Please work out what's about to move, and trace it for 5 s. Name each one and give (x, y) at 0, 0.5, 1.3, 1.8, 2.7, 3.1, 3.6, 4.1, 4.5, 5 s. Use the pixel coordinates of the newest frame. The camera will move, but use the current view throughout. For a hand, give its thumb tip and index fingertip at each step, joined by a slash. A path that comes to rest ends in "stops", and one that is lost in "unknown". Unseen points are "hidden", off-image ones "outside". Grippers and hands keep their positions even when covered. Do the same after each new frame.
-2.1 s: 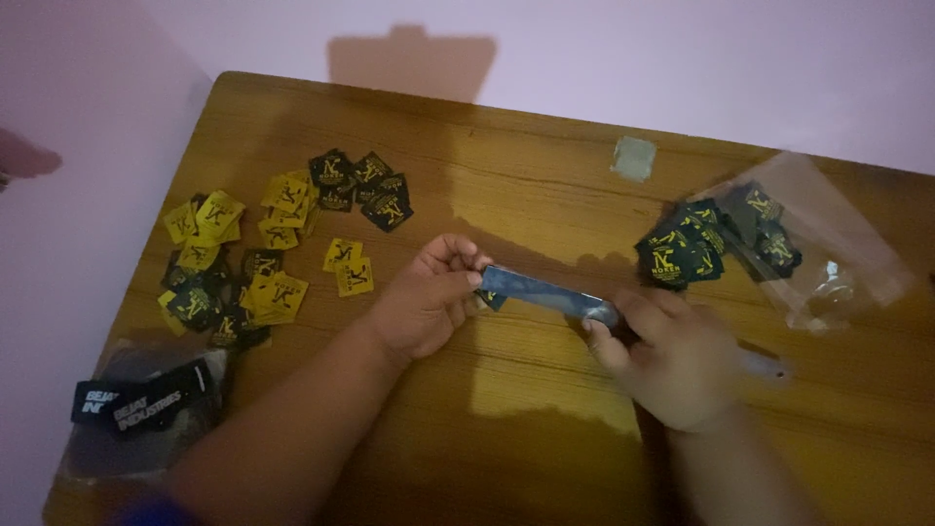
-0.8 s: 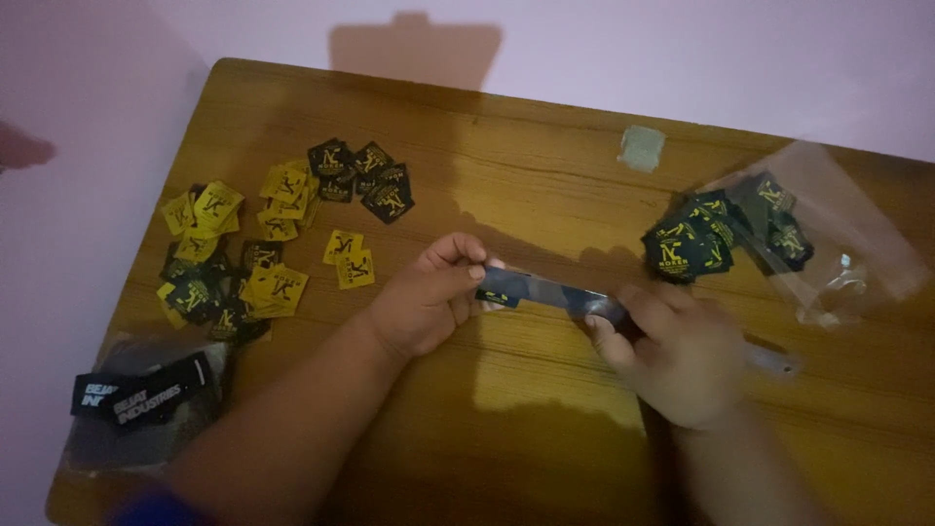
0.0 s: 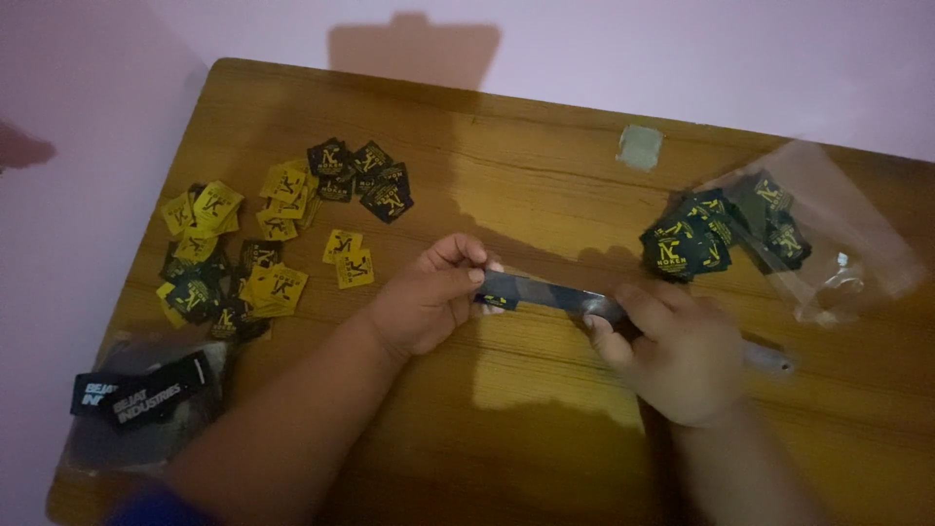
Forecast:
right hand: (588, 320)/(615, 285) (592, 318)/(615, 287) (590, 318)/(616, 280) (589, 318)/(617, 283) (588, 321)/(615, 285) (592, 323)/(619, 289) (593, 320)/(617, 285) (600, 318)/(617, 304) (600, 316)/(620, 291) (592, 325)/(620, 285)

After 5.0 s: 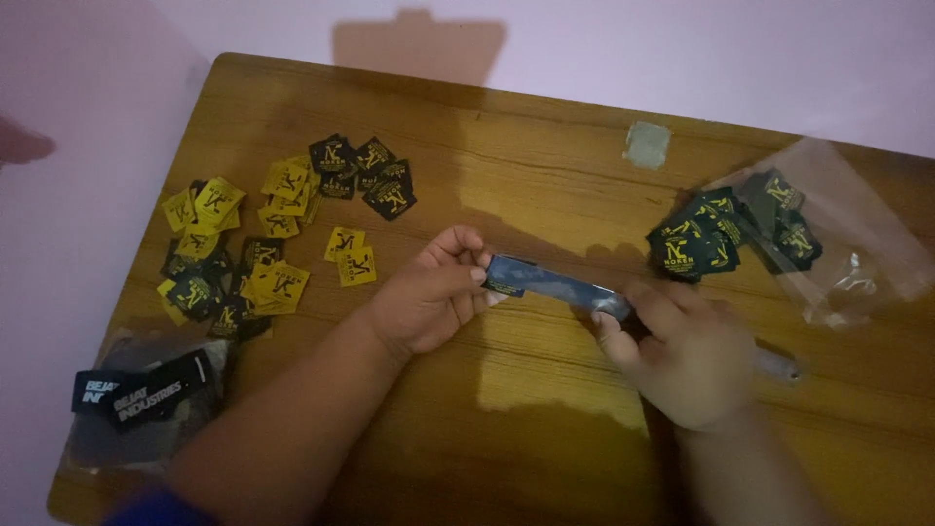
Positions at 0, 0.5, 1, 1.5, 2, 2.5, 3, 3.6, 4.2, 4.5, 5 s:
metal ruler: (640, 314) (639, 314) (637, 313) (638, 314) (637, 314) (685, 348) stops
black label with yellow logo: (505, 285) (502, 287) (502, 287) (502, 287) (502, 271) (512, 313) (546, 345) (540, 336) (545, 353) (548, 335) (551, 336)
left hand: (487, 275)/(475, 249) (487, 272)/(481, 249) (488, 270)/(482, 252) (494, 273)/(495, 255) (491, 270)/(482, 254) (524, 334)/(529, 325) (543, 351)/(550, 337) (529, 322)/(530, 331) (543, 343)/(546, 345) (534, 327)/(533, 334) (535, 344)/(542, 331)
right hand: (597, 322)/(626, 282) (597, 318)/(622, 287) (598, 318)/(624, 286) (596, 317)/(623, 281) (591, 325)/(616, 289) (543, 366)/(557, 323) (551, 348)/(548, 349) (555, 353)/(566, 327) (551, 346)/(550, 349) (569, 341)/(567, 336) (575, 337)/(570, 329)

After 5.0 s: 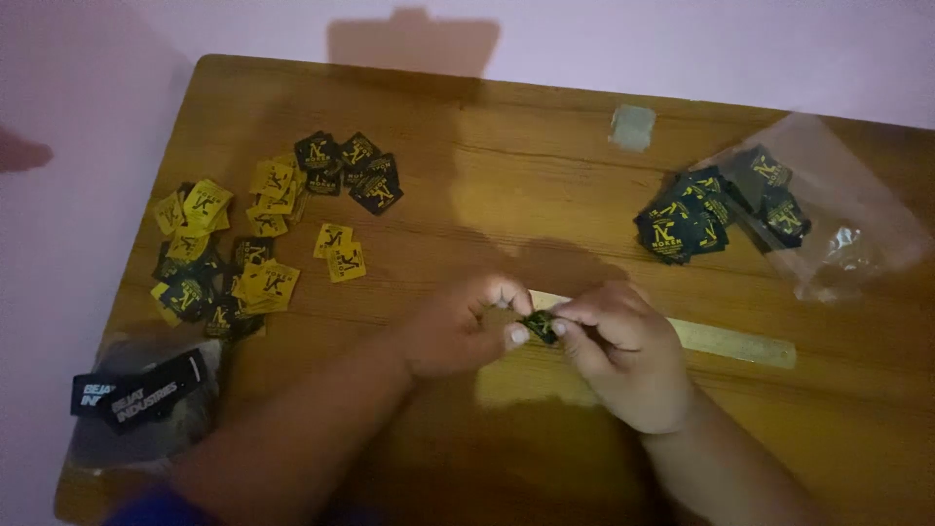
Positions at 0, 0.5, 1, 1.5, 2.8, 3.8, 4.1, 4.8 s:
black label with yellow logo: (539, 326) (536, 326) (540, 325) (535, 325) (525, 323) (661, 202) stops
black label with yellow logo: (375, 191) (375, 191) (375, 191) (375, 191) (375, 191) (379, 192) (390, 184) (438, 203)
left hand: (522, 334)/(528, 320) (525, 318)/(518, 327) (521, 330)/(520, 319) (522, 320)/(520, 325) (517, 311)/(513, 308) (388, 208)/(360, 173) (386, 209)/(374, 185) (424, 212)/(427, 204)
right hand: (561, 325)/(556, 317) (556, 331)/(558, 328) (560, 321)/(558, 318) (556, 329)/(553, 332) (539, 346)/(554, 324) (577, 338)/(573, 287) (598, 338)/(585, 283) (606, 347)/(606, 305)

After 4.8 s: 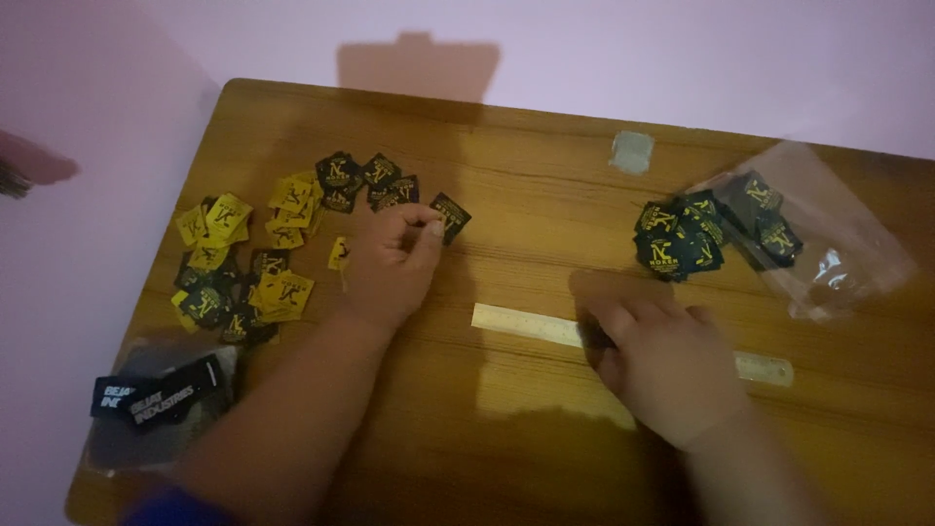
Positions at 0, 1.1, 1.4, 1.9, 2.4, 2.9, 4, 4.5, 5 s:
metal ruler: (630, 342) (622, 325) stops
black label with yellow logo: (447, 218) (459, 237) (465, 247) (479, 271) (481, 265) (486, 283) stops
left hand: (434, 226)/(436, 219) (453, 245)/(461, 240) (460, 249)/(467, 268) (469, 263)/(472, 254) (465, 244)/(473, 254) (469, 259)/(473, 259) stops
right hand: (605, 358)/(605, 317) (578, 321)/(596, 298) (581, 323)/(597, 289) (579, 322)/(596, 285) (579, 318)/(595, 285) (577, 318)/(596, 294) (579, 319)/(598, 295) stops

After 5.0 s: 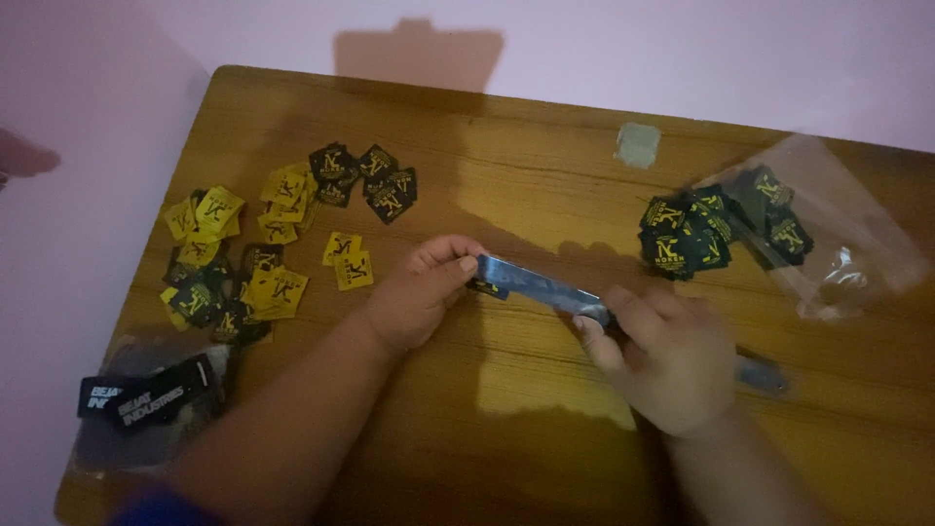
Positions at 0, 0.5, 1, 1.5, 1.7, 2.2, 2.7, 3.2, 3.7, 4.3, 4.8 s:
left hand: (471, 264)/(480, 259) (473, 259)/(482, 252) (474, 277)/(484, 263) (476, 270)/(480, 259) (477, 271)/(484, 258) (478, 272)/(482, 262) (477, 273)/(484, 256) (478, 265)/(485, 258) (473, 259)/(473, 254) (482, 277)/(489, 241) (478, 262)/(491, 250)

